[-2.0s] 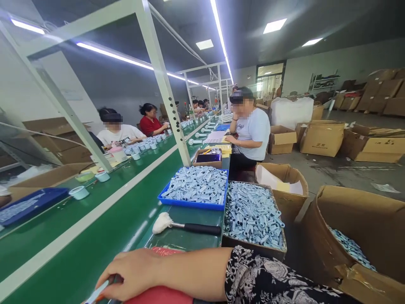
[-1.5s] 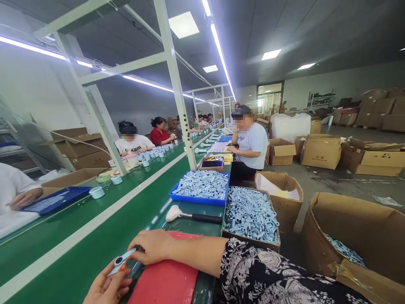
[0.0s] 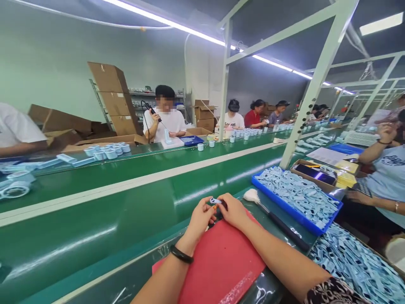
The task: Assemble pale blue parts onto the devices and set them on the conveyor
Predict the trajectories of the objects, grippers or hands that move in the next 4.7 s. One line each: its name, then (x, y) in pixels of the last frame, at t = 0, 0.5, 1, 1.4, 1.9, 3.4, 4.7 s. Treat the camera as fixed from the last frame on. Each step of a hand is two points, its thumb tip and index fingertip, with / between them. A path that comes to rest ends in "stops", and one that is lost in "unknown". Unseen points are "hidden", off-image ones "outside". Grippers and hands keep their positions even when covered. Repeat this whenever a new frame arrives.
pale blue cover with black oval: (215, 202) (214, 204) (213, 204) (229, 198) (233, 225) (232, 245) (199, 181)
pale blue round-headed device: hidden outside outside (151, 228) (226, 229) (237, 246) (199, 178)
left hand: (217, 205)/(213, 199) (128, 197)/(128, 191) outside (138, 242)/(138, 232) (223, 244)/(224, 228) (223, 251)/(227, 243) (195, 175)/(198, 177)
right hand: (219, 203)/(216, 201) (218, 207)/(218, 207) (217, 210)/(218, 208) (232, 203)/(230, 201) (236, 233)/(236, 234) (231, 253)/(224, 244) (288, 197)/(281, 192)

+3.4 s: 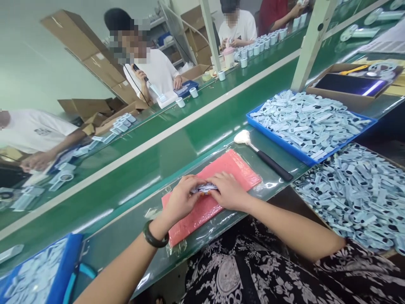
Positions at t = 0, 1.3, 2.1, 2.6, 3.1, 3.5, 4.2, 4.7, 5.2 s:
pale blue cover with black oval: (206, 187) (187, 134) (175, 130) stops
pale blue round-headed device: (200, 190) (183, 133) (168, 128) stops
pale blue cover with black oval: hidden hidden (210, 146) (195, 153) (198, 156) stops
left hand: (201, 190)/(205, 184) (178, 130)/(185, 130) (203, 164)/(202, 150) (194, 157)/(198, 156) (195, 158)/(199, 157) (194, 156)/(199, 159) stops
right hand: (209, 191)/(206, 184) (277, 135)/(271, 130) (207, 141)/(211, 145) (196, 146)/(203, 154) (200, 156)/(199, 155) (200, 159)/(201, 158) (200, 159)/(203, 160) stops

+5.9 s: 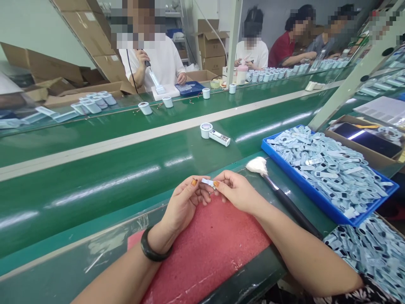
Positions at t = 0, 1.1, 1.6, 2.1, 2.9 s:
pale blue cover with black oval: (208, 182) (209, 190) (210, 191) (210, 190) (213, 188)
left hand: (200, 180)/(210, 180) (212, 190)/(212, 190) (211, 192)/(212, 190) (209, 192)/(211, 190) (207, 189)/(208, 188)
right hand: (214, 182)/(214, 187) (210, 192)/(217, 194) (212, 194)/(216, 194) (212, 193)/(216, 194) (216, 177)/(216, 194)

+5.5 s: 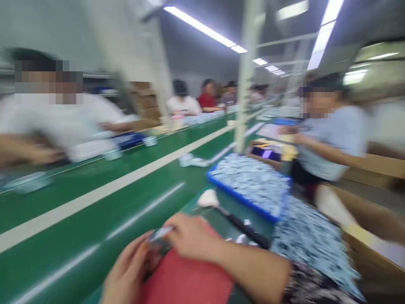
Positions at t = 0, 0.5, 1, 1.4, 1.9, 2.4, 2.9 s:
pale blue cover with black oval: hidden hidden (167, 239) (164, 226) outside outside outside

